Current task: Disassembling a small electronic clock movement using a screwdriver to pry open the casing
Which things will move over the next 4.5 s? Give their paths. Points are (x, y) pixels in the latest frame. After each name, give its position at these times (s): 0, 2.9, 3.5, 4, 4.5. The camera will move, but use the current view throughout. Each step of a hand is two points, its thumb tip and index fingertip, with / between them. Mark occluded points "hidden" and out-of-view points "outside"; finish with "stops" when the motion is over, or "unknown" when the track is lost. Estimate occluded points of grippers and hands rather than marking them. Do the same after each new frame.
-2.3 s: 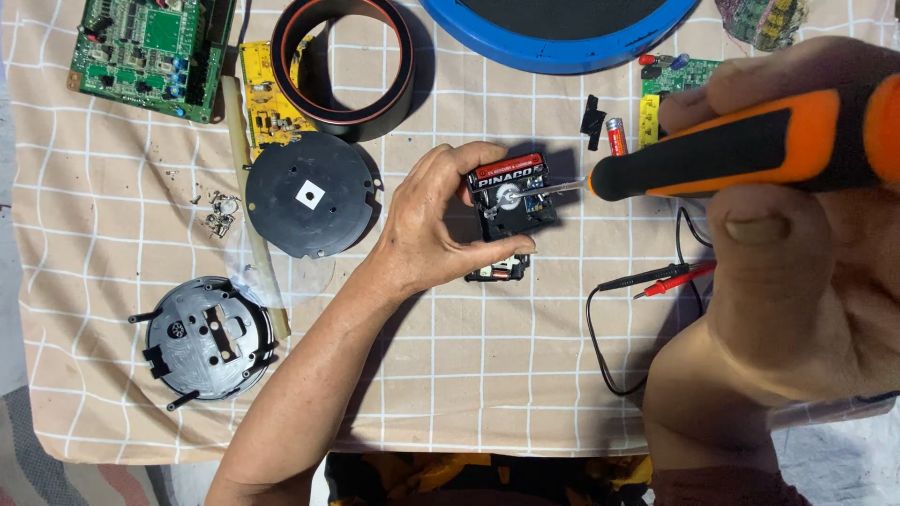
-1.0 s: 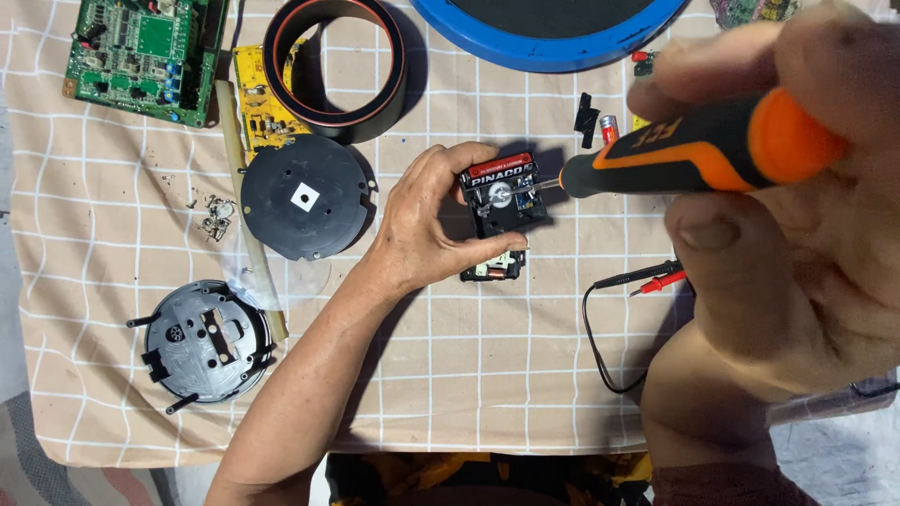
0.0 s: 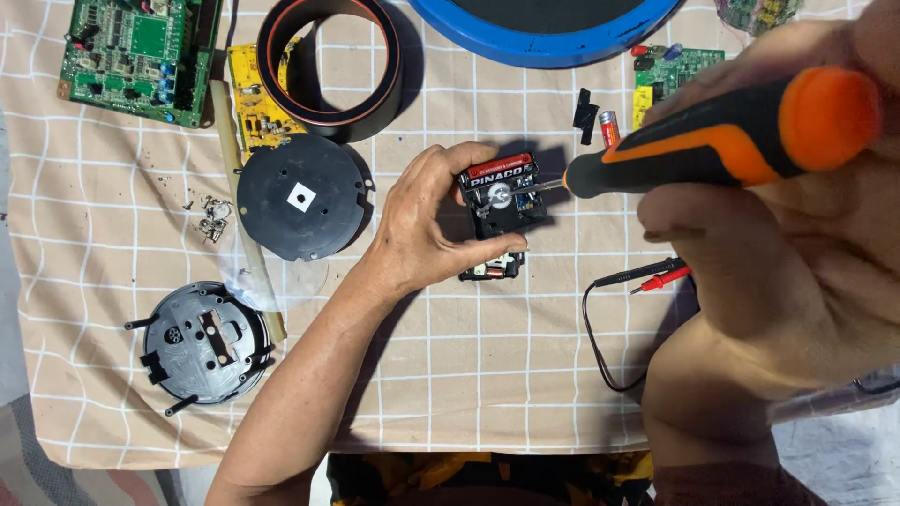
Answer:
orange and black screwdriver: (682, 152) (848, 202) (831, 270) (713, 238) (669, 231)
clock movement with copper coil: (492, 264) (530, 239) (475, 160) (464, 153) (475, 151)
left hand: (523, 246)/(492, 153) (515, 266)/(507, 209) (479, 199)/(449, 132) (466, 193)/(435, 129) (478, 192)/(446, 124)
right hand: (684, 177)/(701, 174) outside/(879, 121) outside (759, 261)/outside (687, 234)/(899, 225)

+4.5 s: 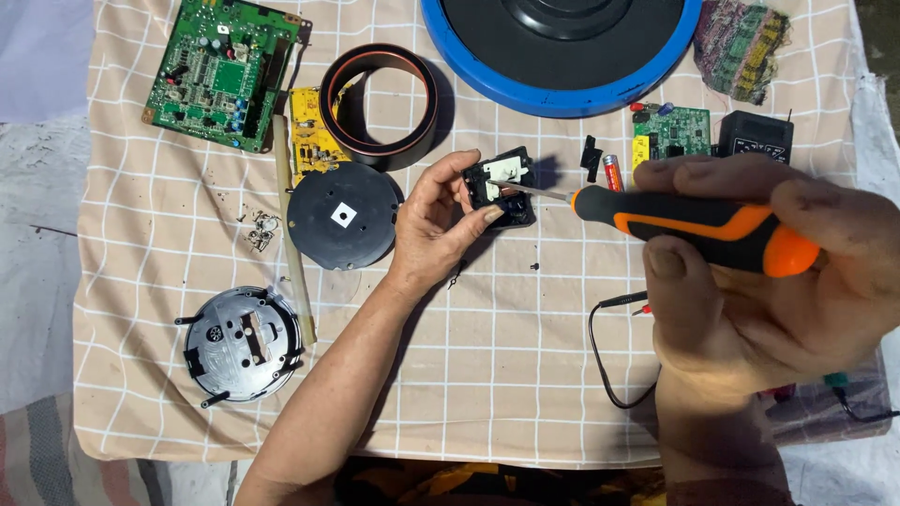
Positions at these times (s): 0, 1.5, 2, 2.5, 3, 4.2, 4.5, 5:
orange and black screwdriver: (654, 221) (594, 212) (598, 203) (591, 209) (644, 240) (560, 240) (567, 240) (729, 219)
left hand: (498, 213)/(474, 155) (498, 217)/(477, 154) (498, 219)/(480, 157) (499, 218)/(480, 156) (489, 213)/(467, 148) (496, 214)/(473, 150) (494, 213)/(471, 150) (477, 207)/(455, 140)
right hand: (668, 228)/(796, 204) (585, 245)/(680, 187) (624, 247)/(690, 180) (629, 265)/(665, 174) (669, 291)/(785, 239) (543, 285)/(615, 244) (551, 309)/(628, 249) (772, 249)/(863, 194)

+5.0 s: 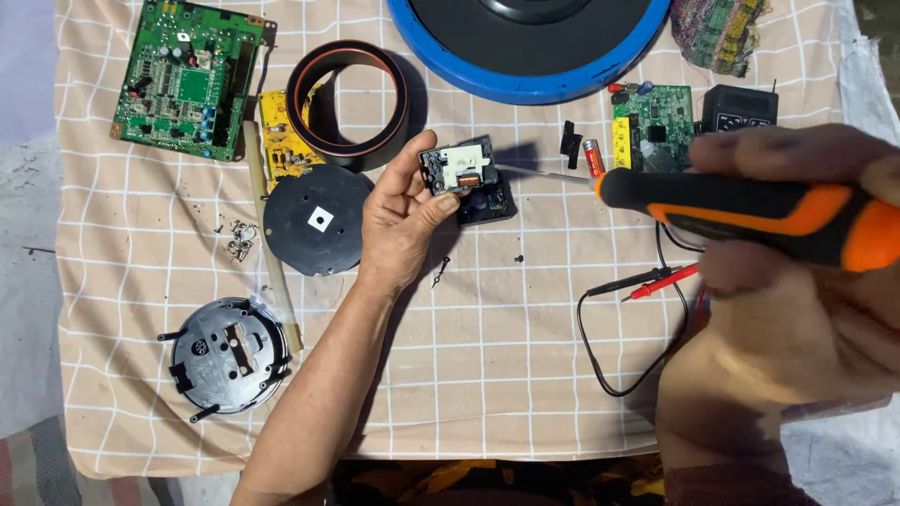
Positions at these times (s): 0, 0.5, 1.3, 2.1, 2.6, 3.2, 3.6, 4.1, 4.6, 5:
orange and black screwdriver: (696, 201) (665, 192) (651, 197) (632, 190) (670, 202) (539, 244) (580, 273) (598, 256) stops
clock movement with copper coil: (460, 166) (463, 168) (470, 172) (474, 173) (462, 163) (416, 139) (428, 142) (419, 135) (429, 136) (451, 137)
left hand: (456, 201)/(429, 133) (460, 204)/(435, 136) (466, 206)/(441, 142) (471, 209)/(446, 146) (460, 199)/(431, 140) (419, 170)/(379, 127) (430, 172)/(391, 124) (422, 169)/(383, 125) (433, 166)/(393, 120) (460, 180)/(418, 120)
right hand: (740, 231)/(833, 166) (688, 231)/(813, 165) (664, 246)/(792, 190) (626, 232)/(739, 178) (723, 223)/(793, 181) (542, 184)/(545, 160) (594, 220)/(591, 213) (527, 268)/(519, 253) (532, 261)/(527, 254) (584, 281)/(579, 265)

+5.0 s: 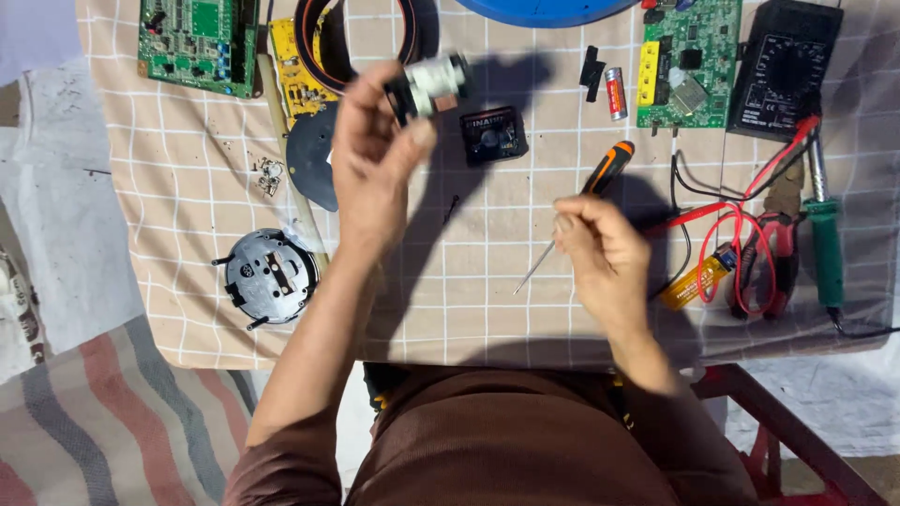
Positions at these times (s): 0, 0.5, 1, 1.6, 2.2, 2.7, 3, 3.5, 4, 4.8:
clock movement with copper coil: (429, 87) (520, 207) (518, 209) (507, 222) (502, 243) (487, 226) (480, 223) (497, 244) (508, 245) (498, 251)
left hand: (437, 131)/(398, 69) (524, 235)/(504, 185) (523, 240)/(497, 197) (476, 235)/(509, 248) (457, 246)/(515, 286) (450, 236)/(507, 264) (447, 235)/(492, 263) (459, 247)/(503, 267) (474, 258)/(513, 262) (472, 253)/(507, 233)
right hand: (563, 221)/(560, 205) (589, 231)/(588, 212) (595, 232)/(593, 214) (551, 230)/(545, 216) (537, 249)/(533, 231) (535, 282)/(534, 265) (532, 277)/(531, 264) (553, 257)/(562, 235) (540, 246)/(537, 222) (532, 246)/(550, 230)

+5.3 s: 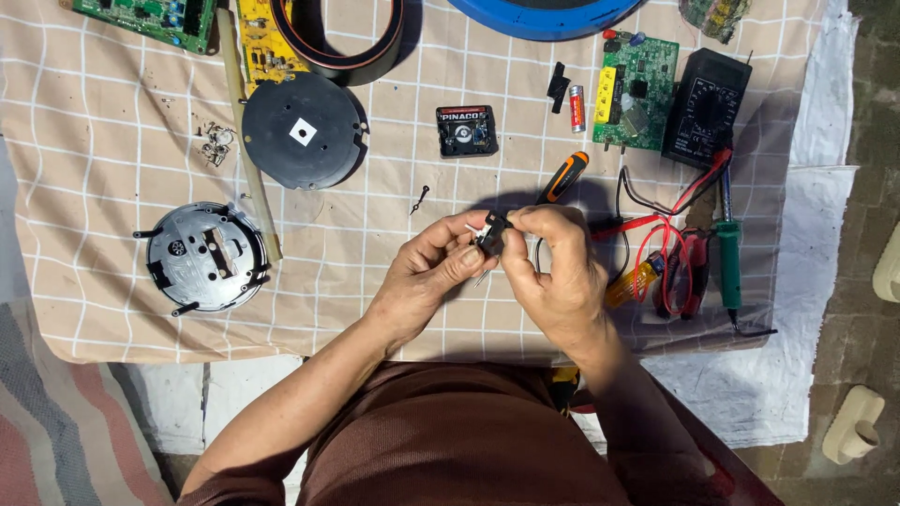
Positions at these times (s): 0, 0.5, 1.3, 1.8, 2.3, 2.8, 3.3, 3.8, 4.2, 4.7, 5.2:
clock movement with copper coil: (489, 235) (483, 235) (479, 231) (477, 234) (476, 234) (469, 192) (467, 182) (464, 182) (467, 182) (464, 181) (409, 188)
left hand: (481, 251)/(491, 219) (473, 254)/(482, 224) (459, 222)/(483, 227) (457, 228)/(483, 225) (456, 229)/(486, 225) (448, 187)/(481, 179) (443, 178)/(478, 172) (437, 165)/(474, 181) (441, 175)/(472, 176) (439, 171)/(472, 181) (383, 177)/(418, 190)
right hand: (514, 229)/(521, 219) (507, 237)/(508, 225) (511, 220)/(513, 207) (505, 218)/(503, 199) (503, 224)/(502, 205) (500, 169)/(493, 163) (500, 158)/(493, 152) (491, 160)/(498, 138) (489, 159)/(497, 143) (505, 154)/(497, 145) (549, 115)/(539, 108)

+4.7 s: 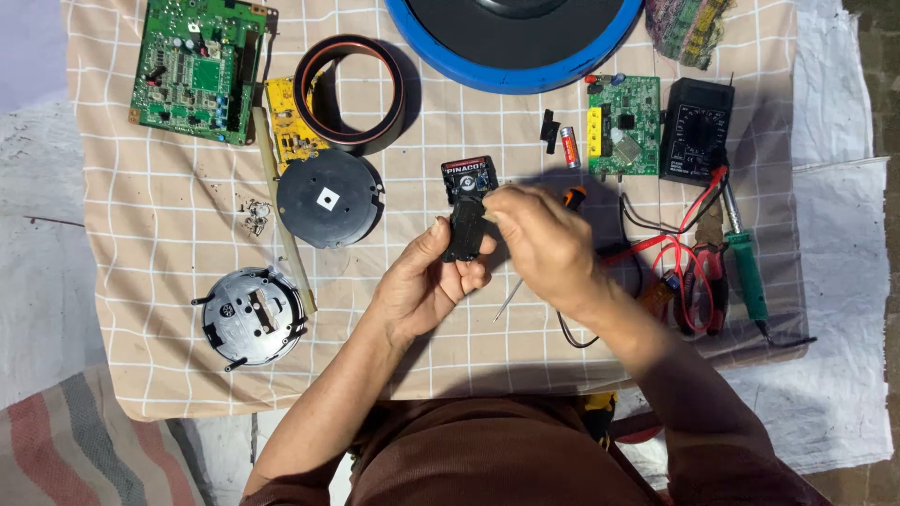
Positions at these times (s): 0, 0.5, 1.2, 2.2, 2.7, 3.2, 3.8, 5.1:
clock movement with copper coil: (465, 229) (422, 238) (447, 249) (459, 260) (467, 266) (468, 282) stops
left hand: (444, 222)/(474, 227) (397, 232)/(430, 239) (425, 243)/(460, 252) (435, 254)/(468, 250) (448, 272)/(476, 250) (450, 302)/(477, 266) (445, 290)/(475, 267) (447, 288)/(476, 268)
right hand: (497, 204)/(488, 197) (542, 158)/(531, 154) (518, 164)/(511, 155) (490, 243)/(490, 233) (492, 247)/(490, 241) (486, 277)/(490, 271) (488, 277)/(487, 265) (492, 270)/(491, 264)

